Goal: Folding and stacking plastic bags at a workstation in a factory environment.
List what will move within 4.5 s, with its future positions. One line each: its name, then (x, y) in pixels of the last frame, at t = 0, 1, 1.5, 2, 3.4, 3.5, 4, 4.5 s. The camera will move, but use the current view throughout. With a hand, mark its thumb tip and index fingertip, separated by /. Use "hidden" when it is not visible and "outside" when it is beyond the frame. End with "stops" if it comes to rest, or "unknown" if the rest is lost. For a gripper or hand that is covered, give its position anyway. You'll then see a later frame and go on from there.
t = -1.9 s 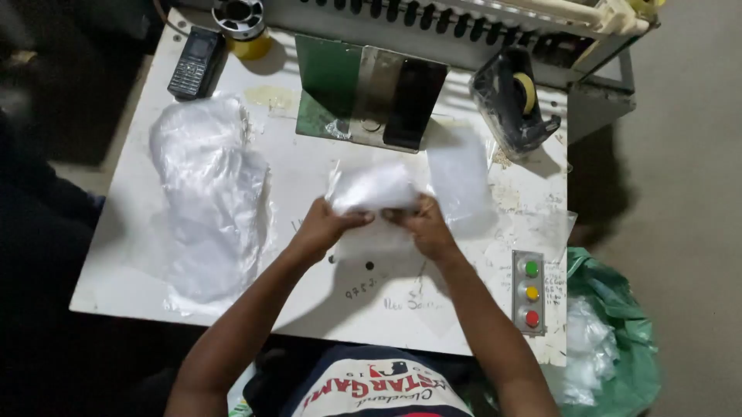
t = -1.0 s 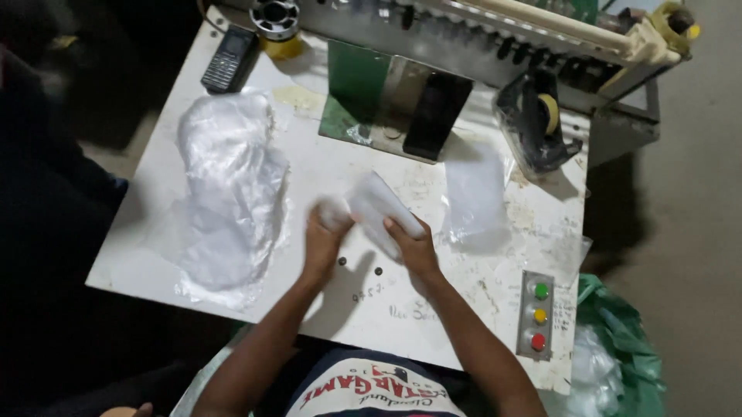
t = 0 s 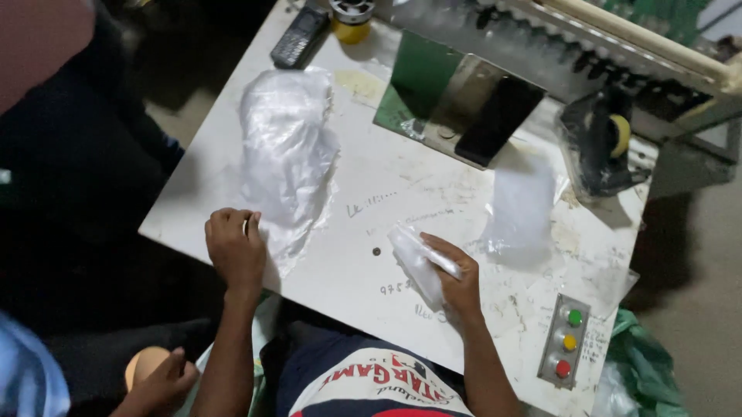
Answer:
folded bundle of clear plastic bags: (422, 262) (439, 255) (446, 258) (457, 238) (400, 207) (403, 205) (405, 195) (404, 192)
single clear wrapper bag: (269, 237) (411, 232) (426, 264) (444, 241) hidden hidden hidden hidden
left hand: (256, 213)/(252, 220) (397, 221)/(397, 225) (412, 248)/(402, 248) (425, 233)/(423, 231) (409, 199)/(408, 172) (407, 188)/(412, 164) (417, 204)/(399, 166) (429, 219)/(413, 183)
right hand: (423, 262)/(421, 243) (446, 269)/(434, 251) (437, 270)/(446, 252) (460, 245)/(468, 231) (467, 205)/(467, 195) (447, 203)/(459, 174) (535, 195)/(563, 186) (508, 219)/(526, 210)

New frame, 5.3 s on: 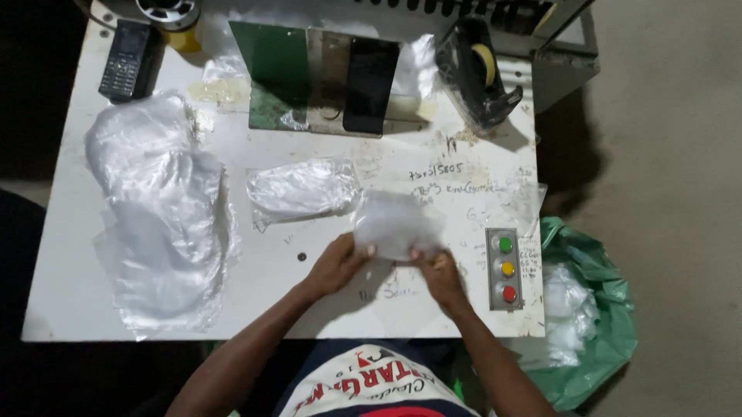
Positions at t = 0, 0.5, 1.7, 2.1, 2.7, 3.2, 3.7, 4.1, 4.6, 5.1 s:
folded bundle of clear plastic bags: (397, 225) (391, 223) (385, 264) (445, 248) (401, 257) (427, 262) (426, 237) (424, 216) (357, 248) (354, 239)
single clear wrapper bag: hidden hidden (185, 290) (321, 264) (373, 255) (402, 267) (416, 244) hidden hidden hidden
left hand: (378, 248)/(376, 236) (351, 220)/(320, 202) (171, 274)/(149, 280) (306, 252)/(313, 249) (357, 242)/(355, 244) (372, 247)/(370, 255) (401, 242)/(400, 240) (422, 263)/(424, 262) (380, 257)/(384, 232) (387, 277)/(391, 241)
right hand: (410, 245)/(402, 256) (391, 236)/(393, 216) (389, 267)/(386, 247) (438, 250)/(451, 228) (416, 278)/(394, 252) (431, 256)/(435, 239) (430, 252)/(436, 234) (440, 238)/(430, 236) (391, 247)/(382, 247) (422, 237)/(404, 225)

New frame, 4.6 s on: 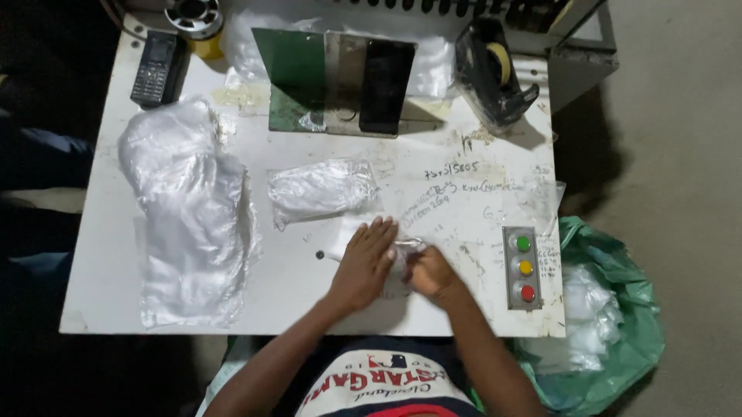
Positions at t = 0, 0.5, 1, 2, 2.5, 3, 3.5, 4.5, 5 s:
folded bundle of clear plastic bags: (371, 243) (368, 234) (370, 282) (377, 298) (378, 306) (379, 300) (370, 301) (371, 258) (329, 208)
single transparent plastic bag: hidden hidden (407, 272) (464, 156) stops
left hand: (394, 250)/(398, 227) (402, 271)/(405, 235) (344, 252)/(342, 240) (364, 273)/(362, 272) (368, 277)/(363, 279) (372, 272)/(370, 256) (362, 282)/(364, 283) (384, 296)/(378, 263) (269, 226)/(260, 215)
right hand: (404, 243)/(396, 243) (435, 232)/(418, 220) (422, 257)/(418, 243) (383, 266)/(383, 263) (377, 273)/(386, 276) (378, 271)/(370, 249) (373, 284)/(374, 287) (494, 136)/(521, 111) (340, 205)/(340, 188)

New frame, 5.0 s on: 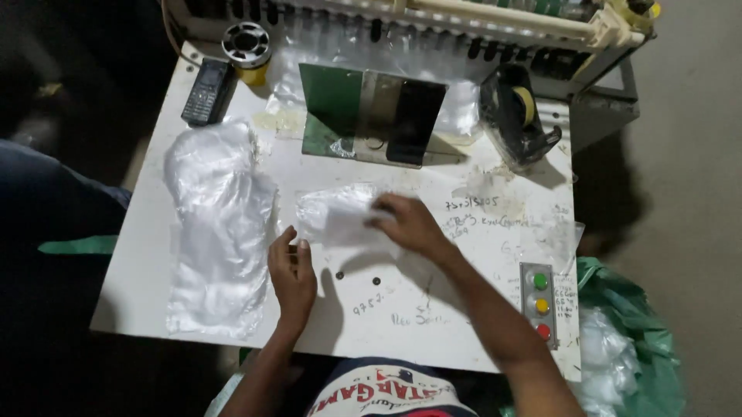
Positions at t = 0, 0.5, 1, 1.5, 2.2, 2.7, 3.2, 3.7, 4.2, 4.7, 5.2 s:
folded bundle of clear plastic bags: (325, 205) (367, 231) (356, 168) hidden hidden hidden hidden hidden hidden hidden hidden
folded bundle of clear plastic bags: (357, 228) (357, 205) (353, 156) (353, 162) (353, 162) (353, 162) (353, 162) (353, 162) (353, 162) (360, 153) (365, 151)
single transparent plastic bag: (494, 190) (494, 190) (494, 190) (494, 190) (494, 190) (476, 195) (451, 243) (411, 257) (402, 265) stops
left hand: (301, 241)/(293, 230) (327, 227)/(298, 219) (348, 163)/(338, 136) (333, 194)/(322, 171) (319, 215)/(313, 202) (319, 215)/(313, 203) (334, 220)/(331, 205) (396, 251)/(395, 248) (326, 196)/(313, 186) (350, 188)/(337, 153) (349, 186)/(342, 146)
right hand: (368, 226)/(370, 210) (347, 215)/(363, 202) (392, 189)/(382, 174) (405, 205)/(402, 193) (403, 206)/(401, 193) (482, 202)/(483, 186) (449, 233)/(454, 230) (415, 233)/(421, 208) (469, 197)/(481, 185) (377, 187)/(385, 172) (384, 189)/(388, 171)

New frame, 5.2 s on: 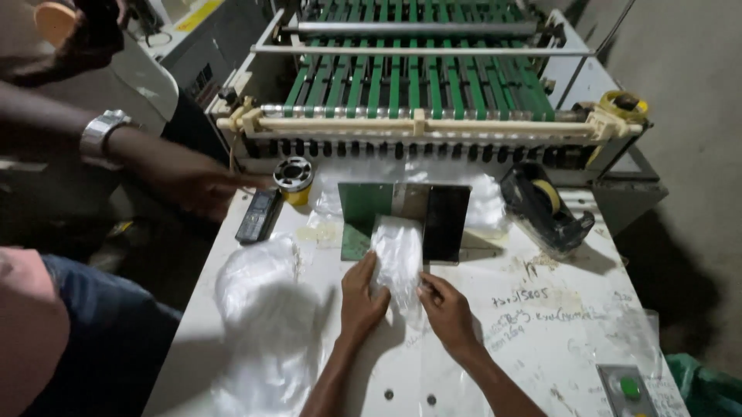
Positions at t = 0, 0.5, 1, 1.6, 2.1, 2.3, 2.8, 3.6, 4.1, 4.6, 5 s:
bundle of clear plastic bags: (330, 199) (330, 199) (339, 181) (299, 209) (423, 377) (427, 375) (442, 378) (420, 341) (437, 364) (461, 385) (492, 377)
bundle of clear plastic bags: (485, 203) (485, 203) (453, 184) (479, 270) (499, 287) stops
single clear wrapper bag: hidden hidden hidden hidden hidden hidden hidden hidden hidden (329, 380) (439, 394)
left hand: (384, 290)/(374, 253) (299, 202)/(302, 230) (334, 182)/(316, 195) (303, 217)/(288, 221) (416, 350)/(414, 328) (413, 347)/(411, 342) (426, 370)/(432, 370) (405, 356)/(377, 341) (338, 361)/(314, 336) (325, 378)/(327, 369) (394, 333)/(435, 352)
right hand: (419, 291)/(421, 273) (498, 237)/(514, 240) (465, 205)/(471, 204) (499, 322)/(483, 278) (450, 337)/(440, 348) (475, 330)/(459, 351) (461, 373)/(439, 366) (426, 359)/(424, 343) (442, 372)/(448, 351) (479, 394)/(463, 366) (488, 399)/(493, 365)

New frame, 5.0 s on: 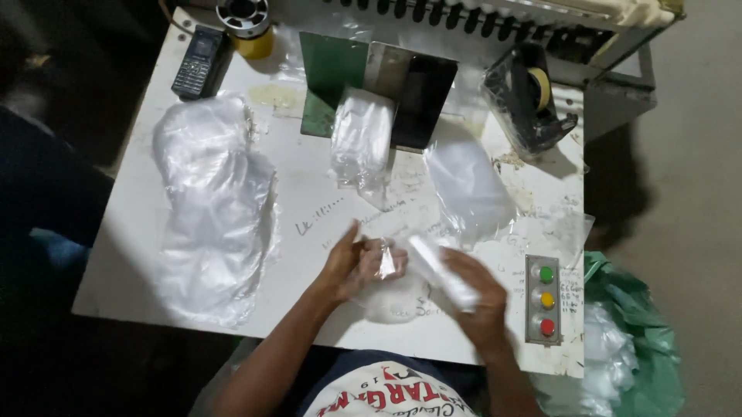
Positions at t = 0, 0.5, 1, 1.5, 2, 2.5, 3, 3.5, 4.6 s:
bundle of clear plastic bags: (443, 271) (431, 260) (406, 278) (419, 227) (379, 255) (351, 240) (335, 234) stops
bundle of clear plastic bags: (467, 185) (467, 185) (467, 185) (467, 185) (467, 185) (460, 190) (449, 236) (435, 252) (423, 250)
single clear wrapper bag: (391, 278) (360, 272) (395, 276) (413, 220) hidden hidden hidden hidden hidden
left hand: (355, 221)/(393, 242) (345, 290)/(346, 288) (374, 276)/(388, 235) (435, 262)/(435, 256) (386, 265)/(399, 239) (363, 240)/(344, 209) (464, 256)/(438, 233) (426, 248)/(432, 255) (411, 249)/(401, 257)
right hand: (434, 288)/(446, 261) (429, 276)/(434, 241) (406, 301)/(412, 271) (443, 249)/(434, 242) (391, 234)/(382, 230) (458, 187)/(498, 155) (437, 249)/(453, 226) (454, 284)/(436, 257) (432, 287)/(419, 256)

